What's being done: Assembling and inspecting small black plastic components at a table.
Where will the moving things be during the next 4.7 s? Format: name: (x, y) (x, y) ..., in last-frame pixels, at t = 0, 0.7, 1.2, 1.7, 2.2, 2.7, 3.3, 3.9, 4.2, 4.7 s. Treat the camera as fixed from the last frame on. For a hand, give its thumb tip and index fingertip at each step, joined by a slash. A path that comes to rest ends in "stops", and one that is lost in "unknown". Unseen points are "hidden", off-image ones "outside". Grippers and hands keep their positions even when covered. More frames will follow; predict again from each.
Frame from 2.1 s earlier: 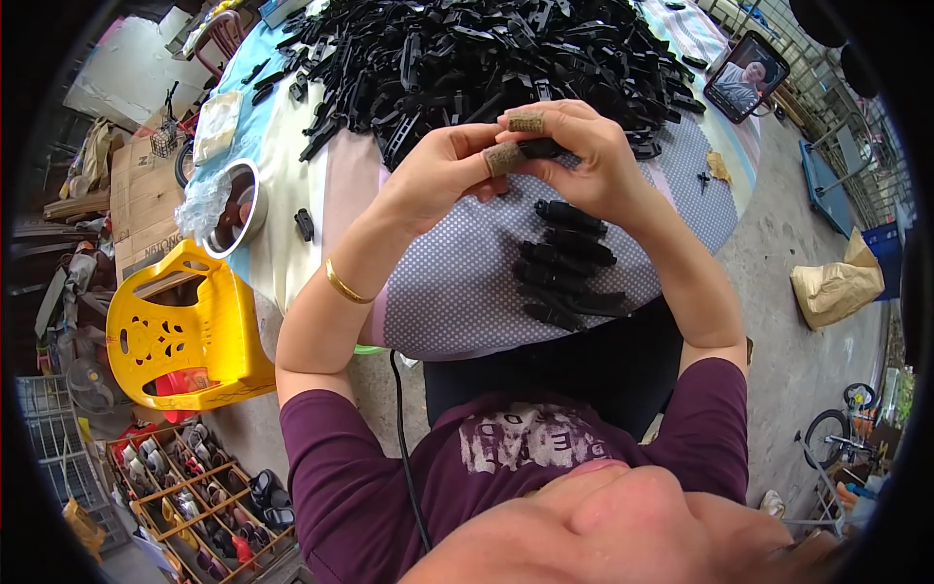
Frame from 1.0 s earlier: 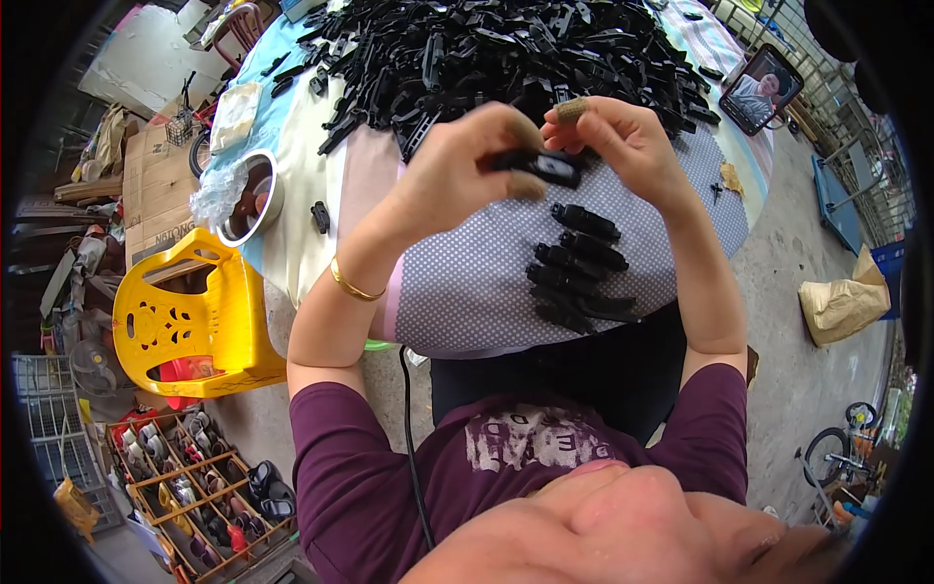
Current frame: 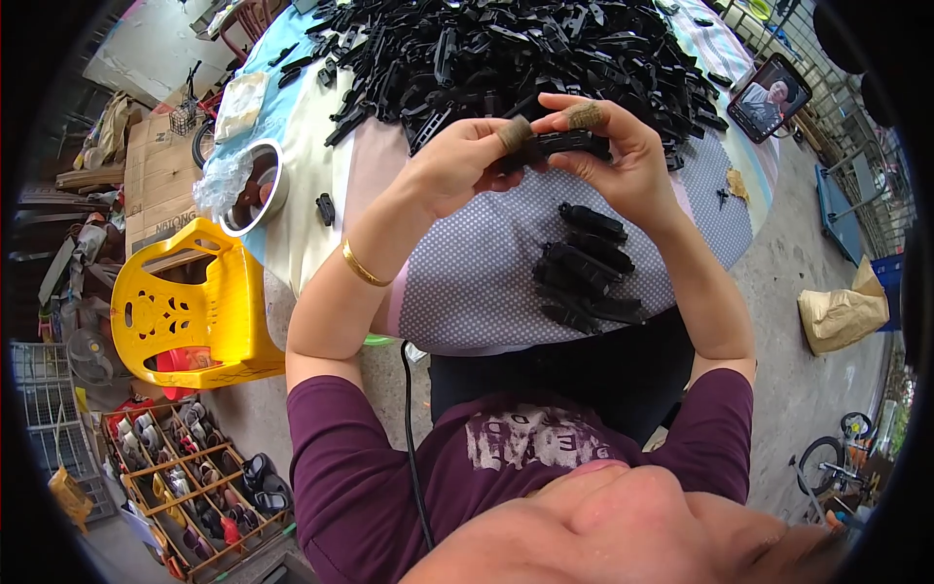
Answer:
black plastic clip: (555, 146) (545, 152) (577, 247) (589, 250) stops
black plastic clip: hidden hidden hidden (540, 130) (556, 124) (544, 113) (538, 119) (562, 137) (550, 221) (559, 227)
left hand: (520, 120)/(536, 145) (541, 169)/(546, 137) (571, 231)/(584, 213) (548, 164)/(550, 151) (528, 114)/(553, 113) (530, 133)/(535, 97) (537, 132)/(538, 105) (557, 152)/(562, 128) (566, 218)/(569, 201) (548, 139)/(545, 125)
right hand: (553, 163)/(548, 126) (563, 174)/(550, 131) (618, 135)/(597, 107) (609, 118)/(604, 90) (586, 131)/(571, 108) (566, 132)/(550, 112) (560, 143)/(555, 113) (599, 117)/(583, 96) (607, 114)/(601, 95) (602, 98)/(606, 78)

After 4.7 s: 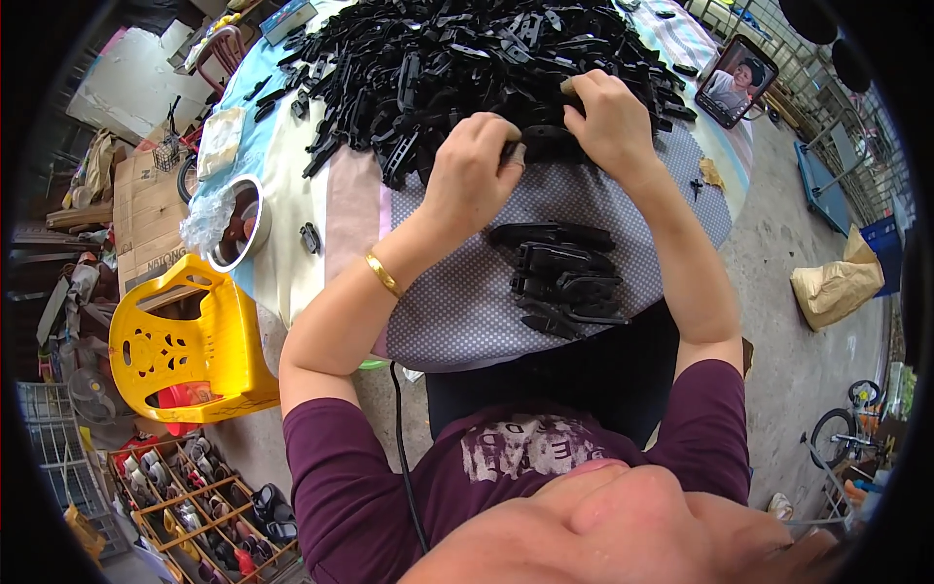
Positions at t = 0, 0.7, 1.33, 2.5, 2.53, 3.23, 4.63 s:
black plastic clip: (517, 146) (502, 138) (527, 143) (566, 218) (572, 220) (565, 229) (565, 229)
black plastic clip: hidden hidden hidden hidden hidden (536, 176) (528, 108)
left hand: (515, 151)/(511, 137) (482, 132)/(498, 119) (513, 155)/(515, 123) (547, 199)/(556, 183) (548, 196)/(558, 176) (526, 191)/(518, 168) (503, 128)/(499, 101)
right hand: (567, 103)/(569, 83) (537, 140)/(523, 124) (533, 170)/(527, 126) (599, 126)/(597, 109) (629, 115)/(624, 96) (615, 77)/(602, 77) (557, 119)/(547, 95)

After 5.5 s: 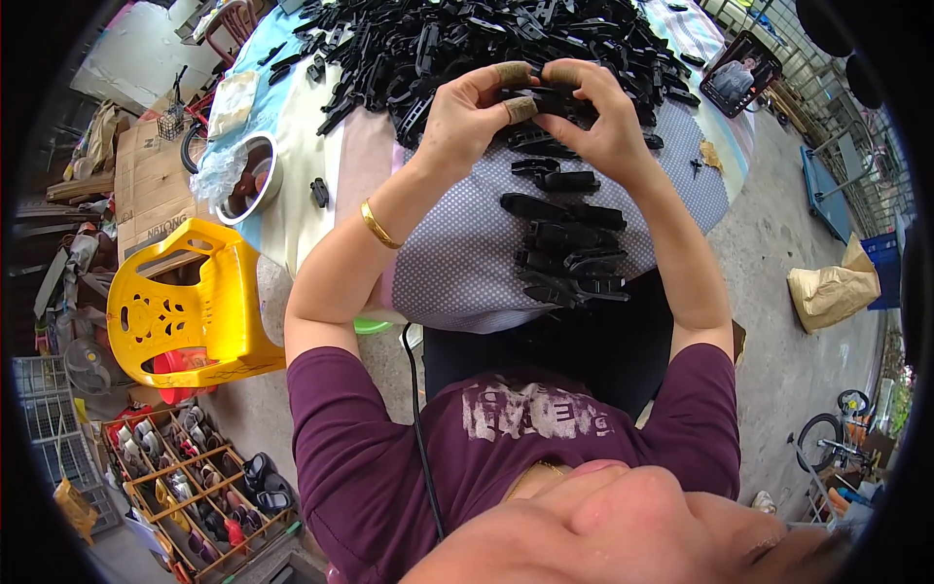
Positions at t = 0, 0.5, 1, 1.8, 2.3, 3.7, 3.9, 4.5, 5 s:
black plastic clip: (546, 101) (550, 115) (613, 231) (613, 231) (613, 231) hidden hidden hidden hidden
black plastic clip: hidden (549, 145) (537, 141) (540, 121) (542, 124) (589, 212) stops
black plastic clip: hidden hidden hidden hidden (555, 158) (551, 168) (542, 122) (537, 99) (530, 109)
left hand: (531, 105)/(531, 71) (546, 124)/(555, 90) (533, 134)/(539, 119) (518, 115)/(527, 103) (527, 114)/(540, 115) (538, 168)/(551, 150) (538, 144)/(539, 108) (513, 88)/(536, 93) (527, 103)/(534, 89)
right hand: (543, 114)/(548, 71) (568, 111)/(555, 96) (548, 180)/(552, 161) (541, 130)/(536, 104) (546, 131)/(547, 107) (616, 122)/(608, 99) (586, 101)/(581, 94) (554, 96)/(551, 81) (545, 111)/(542, 91)

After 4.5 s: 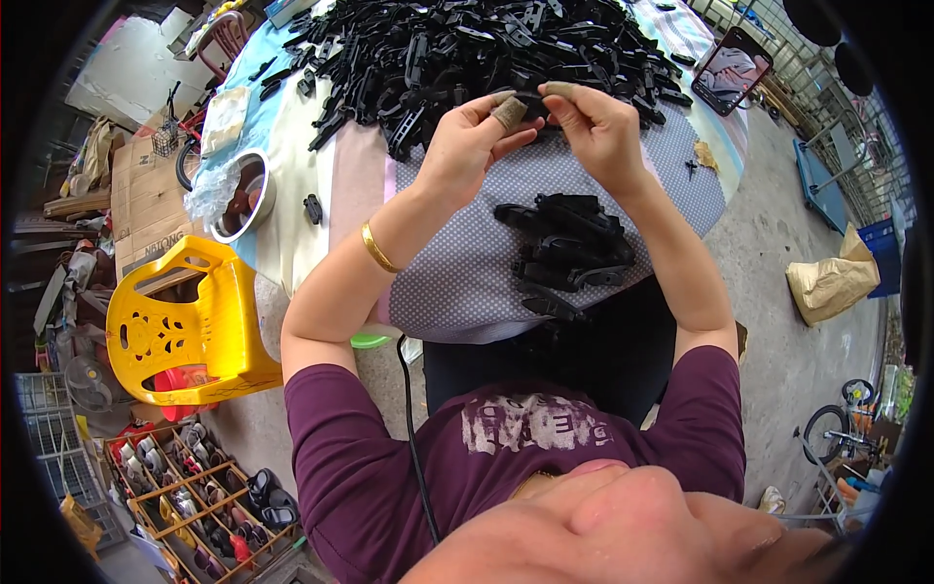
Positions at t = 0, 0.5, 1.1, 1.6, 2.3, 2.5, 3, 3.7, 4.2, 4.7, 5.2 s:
black plastic clip: (528, 107) (522, 117) (547, 122) (563, 177) (563, 177) (563, 177) (563, 177) (563, 177) (563, 177) (563, 177) hidden
black plastic clip: hidden hidden hidden (527, 119) (530, 112) (531, 117) (521, 121) (524, 112) (537, 110) (557, 140) (552, 181)
left hand: (504, 97)/(527, 100) (519, 111)/(525, 97) (542, 133)/(548, 107) (531, 143)/(546, 118) (529, 130)/(521, 101) (526, 131)/(518, 105) (524, 134)/(527, 111) (522, 118)/(527, 95) (527, 119)/(530, 87) (555, 159)/(563, 129) (523, 143)/(547, 117)
right hand: (545, 104)/(542, 88) (538, 119)/(533, 98) (569, 104)/(555, 91) (614, 113)/(613, 90) (544, 124)/(537, 82) (553, 106)/(548, 83) (544, 113)/(533, 109) (543, 111)/(530, 102) (545, 128)/(537, 92) (584, 90)/(572, 90) (574, 128)/(576, 107)

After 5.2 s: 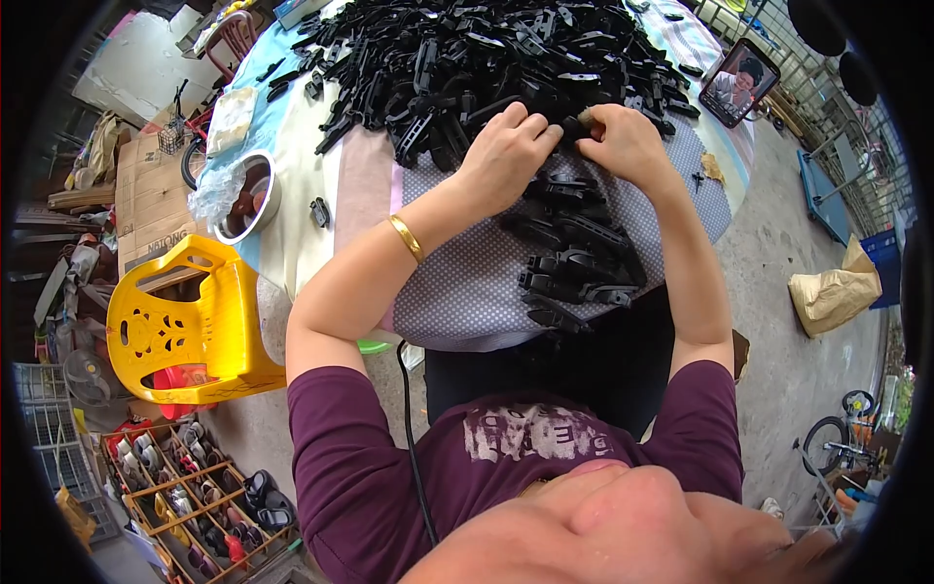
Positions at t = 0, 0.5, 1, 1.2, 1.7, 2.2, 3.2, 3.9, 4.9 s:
black plastic clip: (563, 131) (530, 106) (535, 114) (534, 108) (550, 120) (574, 197) (561, 191) (561, 191) hidden
black plastic clip: hidden hidden hidden hidden hidden hidden (533, 122) (553, 124) (573, 186)
left hand: (531, 153)/(556, 127) (520, 123)/(518, 97) (520, 130)/(523, 94) (530, 126)/(530, 92) (542, 134)/(548, 98) (574, 198)/(589, 181) (532, 137)/(532, 108) (543, 135)/(543, 99) (515, 146)/(521, 129)
right hand: (582, 138)/(584, 118) (555, 121)/(550, 95) (552, 129)/(546, 102) (554, 127)/(547, 103) (552, 147)/(550, 109) (592, 117)/(587, 105) (554, 133)/(549, 113) (554, 147)/(549, 115) (569, 136)/(575, 113)

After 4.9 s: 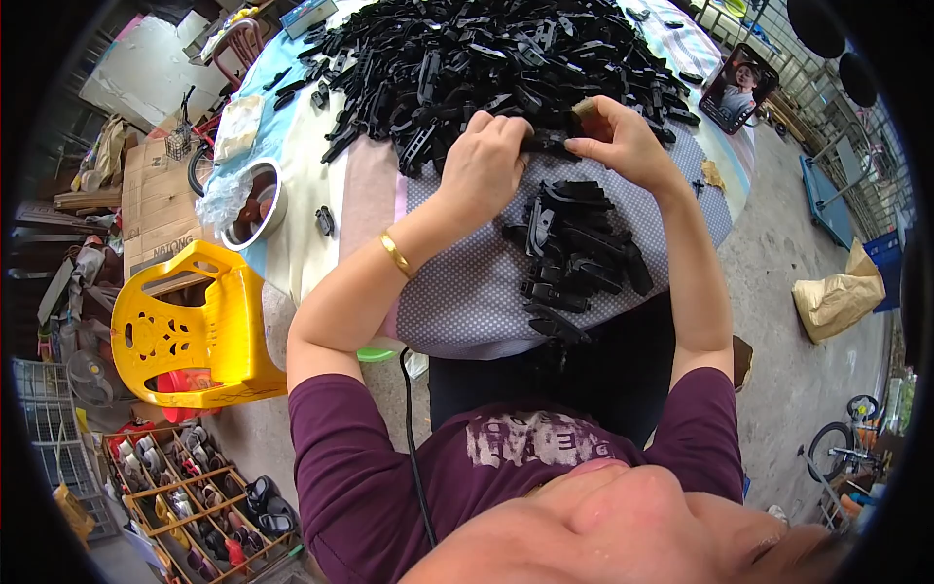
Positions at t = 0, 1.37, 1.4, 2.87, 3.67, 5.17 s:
left hand: (515, 155)/(520, 138) (538, 141)/(536, 111) (537, 139)/(536, 108) (516, 133)/(518, 71) (527, 131)/(520, 74) (560, 157)/(558, 95)
right hand: (567, 145)/(573, 122) (544, 152)/(545, 123) (542, 152)/(544, 117) (532, 165)/(536, 152) (536, 164)/(546, 158) (538, 173)/(525, 169)

